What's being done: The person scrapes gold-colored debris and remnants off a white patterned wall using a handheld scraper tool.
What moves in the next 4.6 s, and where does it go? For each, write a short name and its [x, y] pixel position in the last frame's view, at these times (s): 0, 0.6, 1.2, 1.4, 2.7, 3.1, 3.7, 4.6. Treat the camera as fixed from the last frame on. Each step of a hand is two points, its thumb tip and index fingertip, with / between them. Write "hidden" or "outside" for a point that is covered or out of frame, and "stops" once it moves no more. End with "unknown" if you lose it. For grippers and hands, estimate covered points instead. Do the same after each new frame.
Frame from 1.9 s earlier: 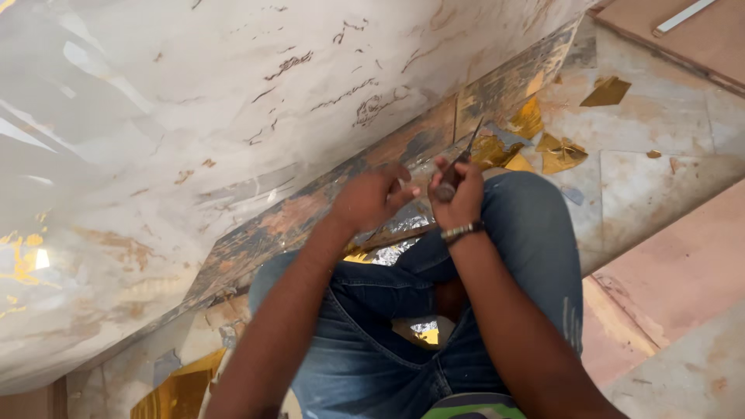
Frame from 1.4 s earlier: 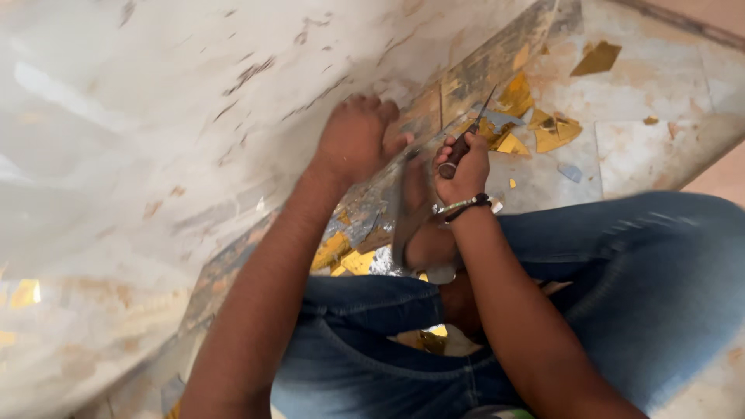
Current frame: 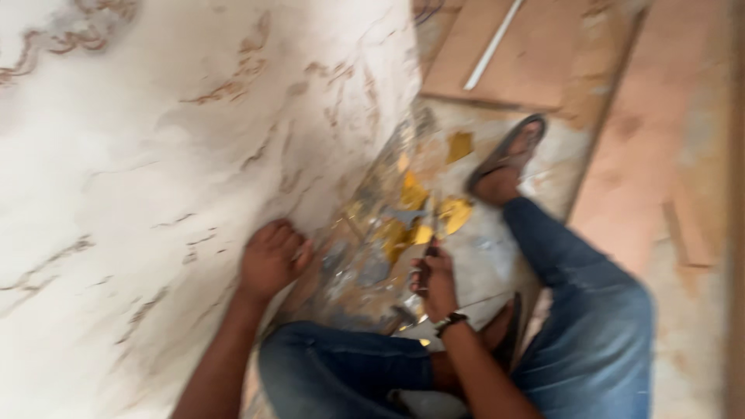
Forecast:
metal scraper with dark handle: [432, 242] [384, 241] [366, 272] [357, 289] [388, 203] [377, 218] [385, 186] [362, 260]
left hand: [308, 240]/[297, 243] [336, 257]/[325, 268] [354, 280]/[340, 273] [354, 282]/[341, 272] [357, 188]/[349, 172] [360, 203]/[346, 187] [365, 202]/[351, 191] [359, 209]/[346, 193]
right hand: [429, 257]/[430, 245] [379, 269]/[388, 250] [363, 302]/[373, 281] [353, 309]/[363, 290] [383, 222]/[387, 210] [375, 241]/[379, 225] [385, 210]/[385, 198] [368, 289]/[369, 263]

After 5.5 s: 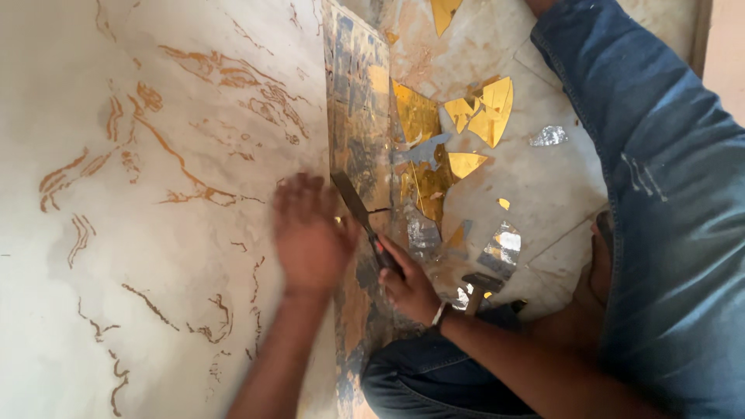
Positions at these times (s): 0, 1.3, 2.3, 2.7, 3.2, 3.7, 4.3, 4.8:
metal scraper with dark handle: [370, 233] [412, 231] [494, 234] [361, 411] outside [335, 379] [211, 405] [256, 309]
left hand: [345, 213]/[328, 186] [359, 190]/[339, 169] outside outside outside outside [453, 364]/[434, 368] [461, 352]/[450, 351]
right hand: [383, 273]/[383, 237] [411, 274]/[418, 241] [565, 276]/[527, 212] [449, 396]/[378, 357] outside/[230, 406] [348, 389]/[302, 363] [234, 382]/[216, 368] [278, 290]/[257, 288]

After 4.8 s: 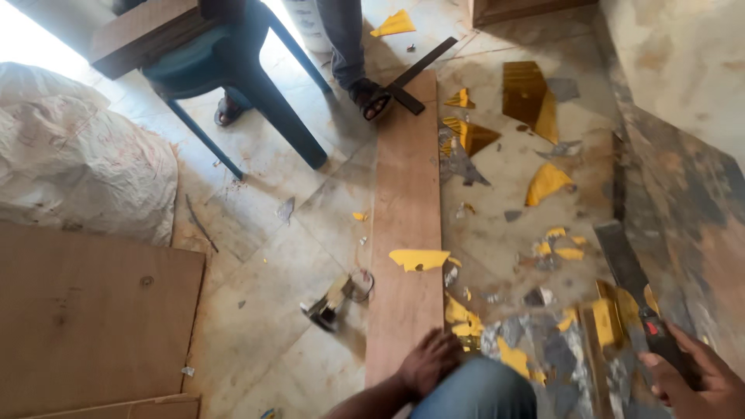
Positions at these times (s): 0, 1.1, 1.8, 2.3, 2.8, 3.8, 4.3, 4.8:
metal scraper with dark handle: [644, 312] outside hidden hidden outside outside outside outside
left hand: [449, 376]/[454, 363] outside outside outside outside outside outside outside
right hand: [642, 359]/[663, 330] outside [513, 336]/[522, 315] outside/[598, 402] outside outside outside outside

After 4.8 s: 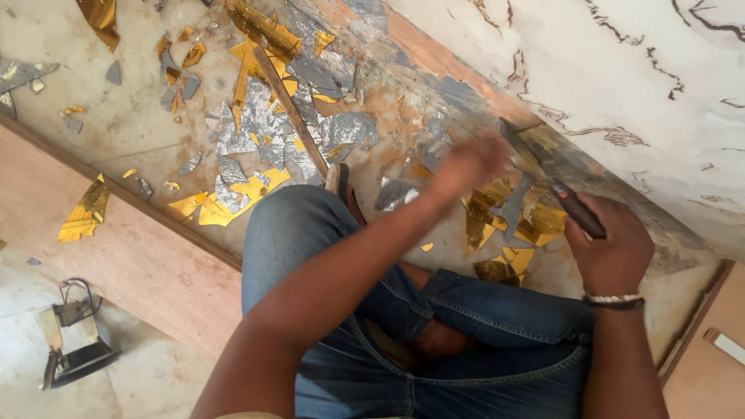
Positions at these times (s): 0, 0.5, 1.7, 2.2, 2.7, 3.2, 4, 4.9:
metal scraper with dark handle: [552, 182] [519, 174] [536, 118] [519, 102] [516, 96] [523, 92] stops
left hand: [503, 152]/[499, 162] [535, 178]/[534, 183] [548, 119]/[568, 136] [529, 100]/[552, 140] [514, 86]/[549, 125] [524, 88]/[550, 126] [514, 78]/[536, 113] [518, 77]/[553, 108]
right hand: [568, 222]/[581, 203] [533, 230]/[551, 207] [553, 160]/[552, 121] [542, 128]/[536, 108] [548, 112]/[544, 91] [560, 109]/[553, 101] [540, 100]/[538, 83] [540, 99]/[541, 80]

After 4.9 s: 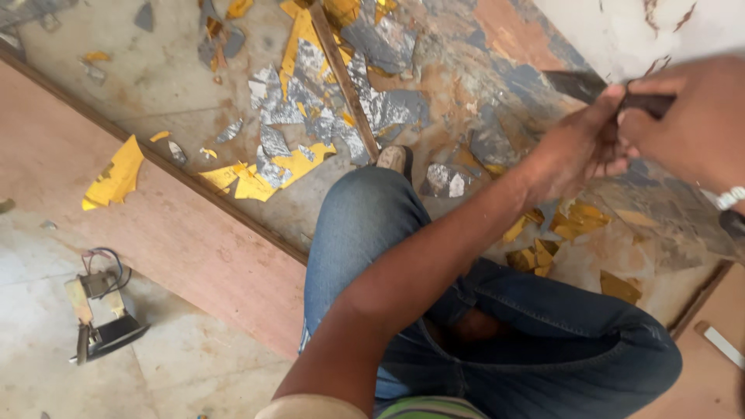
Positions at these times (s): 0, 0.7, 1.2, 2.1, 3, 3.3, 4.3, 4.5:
metal scraper with dark handle: [612, 95] [625, 96] [622, 100] [630, 143] [543, 149] [542, 150] [557, 154] [561, 161]
left hand: [615, 86]/[639, 123] [629, 97]/[651, 131] [616, 100]/[640, 132] [637, 149]/[645, 175] [552, 164]/[552, 177] [553, 159]/[548, 175] [572, 162]/[548, 165] [586, 176]/[558, 176]
right hand: [635, 113]/[637, 91] [620, 132]/[610, 116] [610, 126]/[602, 115] [634, 181]/[625, 160] [531, 247]/[583, 185] [537, 246]/[579, 199] [575, 214]/[606, 182] [583, 212]/[590, 188]

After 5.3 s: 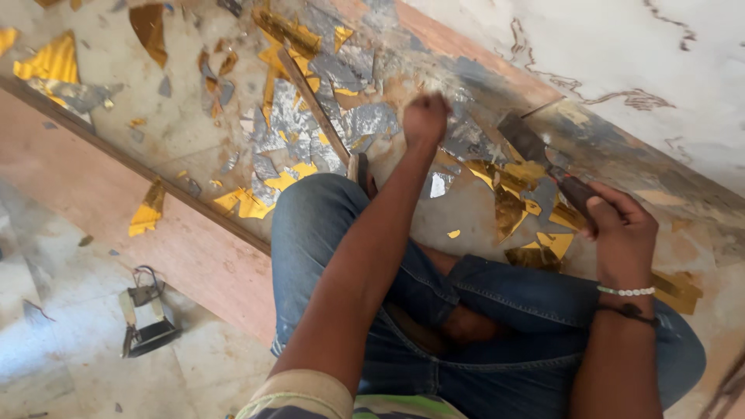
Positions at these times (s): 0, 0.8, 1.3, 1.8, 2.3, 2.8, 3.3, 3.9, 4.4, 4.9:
metal scraper with dark handle: [555, 175] [560, 180] [520, 144] [498, 122] [544, 147] [533, 144] [553, 152] [542, 143] [554, 165] [558, 159]
left hand: [443, 89]/[451, 102] [528, 187]/[510, 199] [531, 160]/[527, 156] [523, 141]/[512, 122] [560, 180]/[553, 151] [554, 168]/[549, 150] [567, 187]/[563, 156] [564, 180]/[548, 143] [582, 225]/[549, 176] [574, 220]/[551, 164]
right hand: [592, 200]/[591, 186] [585, 217]/[595, 195] [538, 193]/[543, 162] [515, 161]/[519, 139] [562, 181]/[572, 156] [561, 179]/[570, 156] [572, 185]/[580, 159] [565, 174]/[567, 152] [581, 201]/[585, 172] [590, 205]/[594, 177]

